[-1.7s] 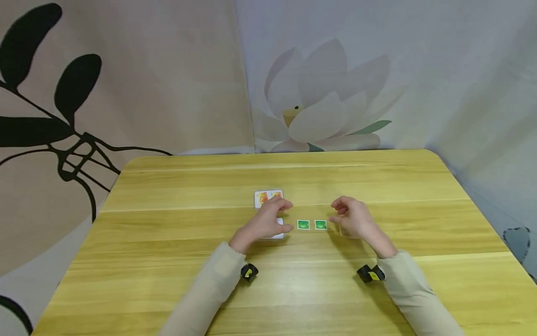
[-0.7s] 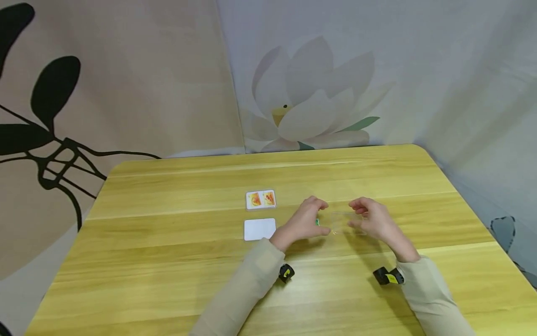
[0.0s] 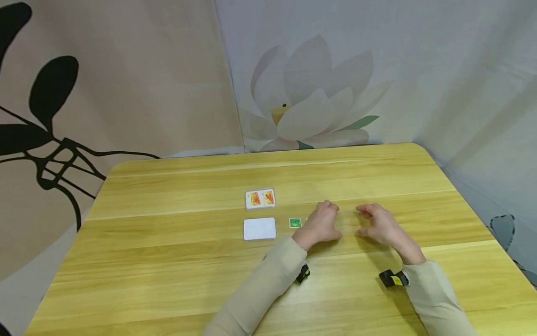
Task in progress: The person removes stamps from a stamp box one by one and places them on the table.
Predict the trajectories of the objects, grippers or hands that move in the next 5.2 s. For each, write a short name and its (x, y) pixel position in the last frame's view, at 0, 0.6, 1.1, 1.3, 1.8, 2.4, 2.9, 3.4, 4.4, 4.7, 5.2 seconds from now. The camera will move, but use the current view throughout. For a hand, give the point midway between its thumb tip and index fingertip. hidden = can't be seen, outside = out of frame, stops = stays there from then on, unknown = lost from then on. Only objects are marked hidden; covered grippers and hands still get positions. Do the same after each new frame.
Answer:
clear plastic box lid: (347, 223) (348, 224) (346, 223) (344, 222) (334, 220) (319, 220) (307, 220) (294, 221) (266, 226) (261, 228) (260, 228)
left hand: (334, 221) (332, 222) (331, 221) (328, 220) (318, 218) (304, 219) (291, 219) (278, 222) (250, 226) (246, 227) (244, 230)
right hand: (351, 221) (351, 222) (350, 223) (348, 221) (338, 220) (324, 220) (312, 220) (299, 221) (271, 225) (266, 228) (264, 230)

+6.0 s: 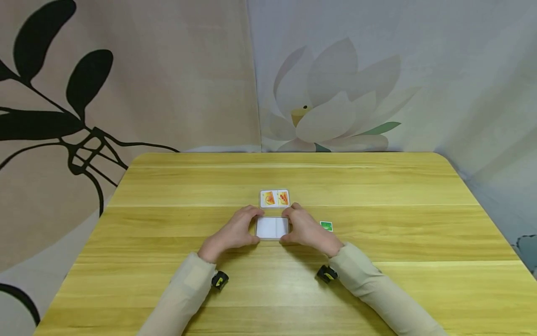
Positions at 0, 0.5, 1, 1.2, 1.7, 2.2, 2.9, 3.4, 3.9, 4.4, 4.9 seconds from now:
left hand: (257, 226) (256, 226) (257, 227) (258, 227) (258, 227) (254, 206) (260, 196) stops
right hand: (276, 230) (275, 230) (278, 232) (278, 232) (278, 231) (281, 210) (279, 198) (277, 198) (277, 200) (277, 198) (281, 197)

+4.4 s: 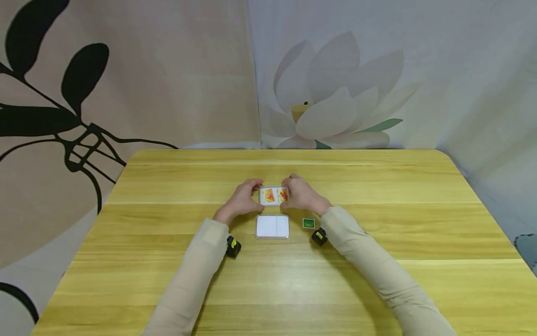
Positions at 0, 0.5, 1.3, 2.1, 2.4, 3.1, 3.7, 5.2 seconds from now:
clear plastic box lid: (274, 196) (278, 195) (294, 193) (310, 194) (315, 194) (334, 197) (347, 200) (352, 200)
right hand: (277, 196) (281, 194) (297, 192) (313, 194) (319, 196) (338, 197) (350, 200) (349, 195)

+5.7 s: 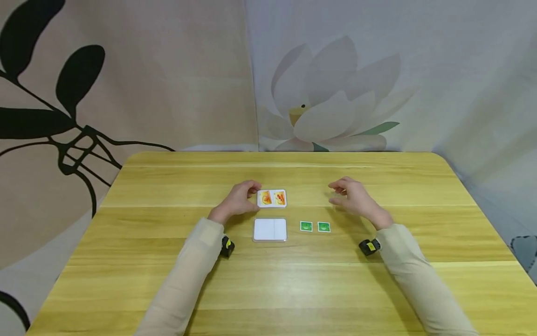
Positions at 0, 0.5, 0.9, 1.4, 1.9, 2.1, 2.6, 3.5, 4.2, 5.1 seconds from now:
orange and yellow stamp: (280, 198) (280, 198) (280, 198) (280, 198) (280, 199) (280, 199) (281, 199) (286, 197) (300, 199) (315, 199)
right hand: (325, 193) (302, 193) (287, 193) (275, 193) (274, 195) (274, 196) (274, 196) (284, 190) (297, 192) (311, 192)

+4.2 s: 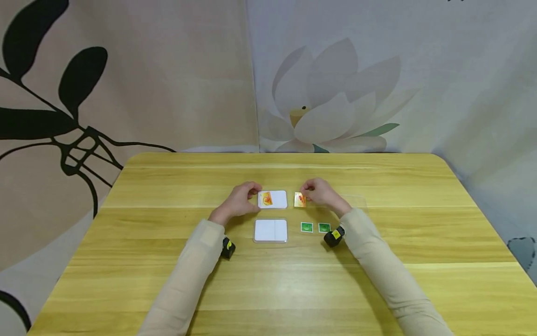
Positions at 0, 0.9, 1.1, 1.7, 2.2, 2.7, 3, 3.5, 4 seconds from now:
orange and yellow stamp: (300, 200) (316, 200) stops
right hand: (297, 193) (311, 193) (313, 193) (313, 193) (315, 192) (295, 189) (283, 189) (267, 192) (263, 194)

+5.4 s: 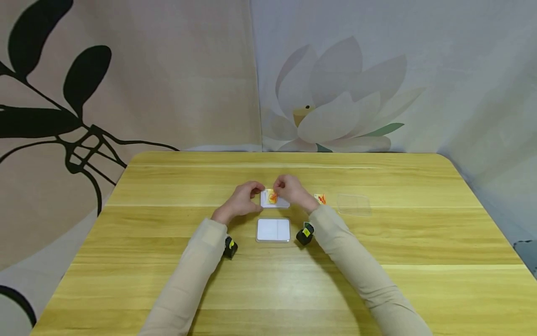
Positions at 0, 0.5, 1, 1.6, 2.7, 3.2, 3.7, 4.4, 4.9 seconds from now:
orange and yellow stamp: (272, 197) (277, 195) (285, 196) (295, 198) (302, 199) stops
left hand: (259, 199) (259, 199) (259, 199) (259, 199) (260, 199) (259, 199) (260, 199) (283, 190) (307, 192)
right hand: (269, 190) (276, 189) (283, 190) (293, 192) (300, 194) (299, 196) (301, 193) (316, 188) (335, 191)

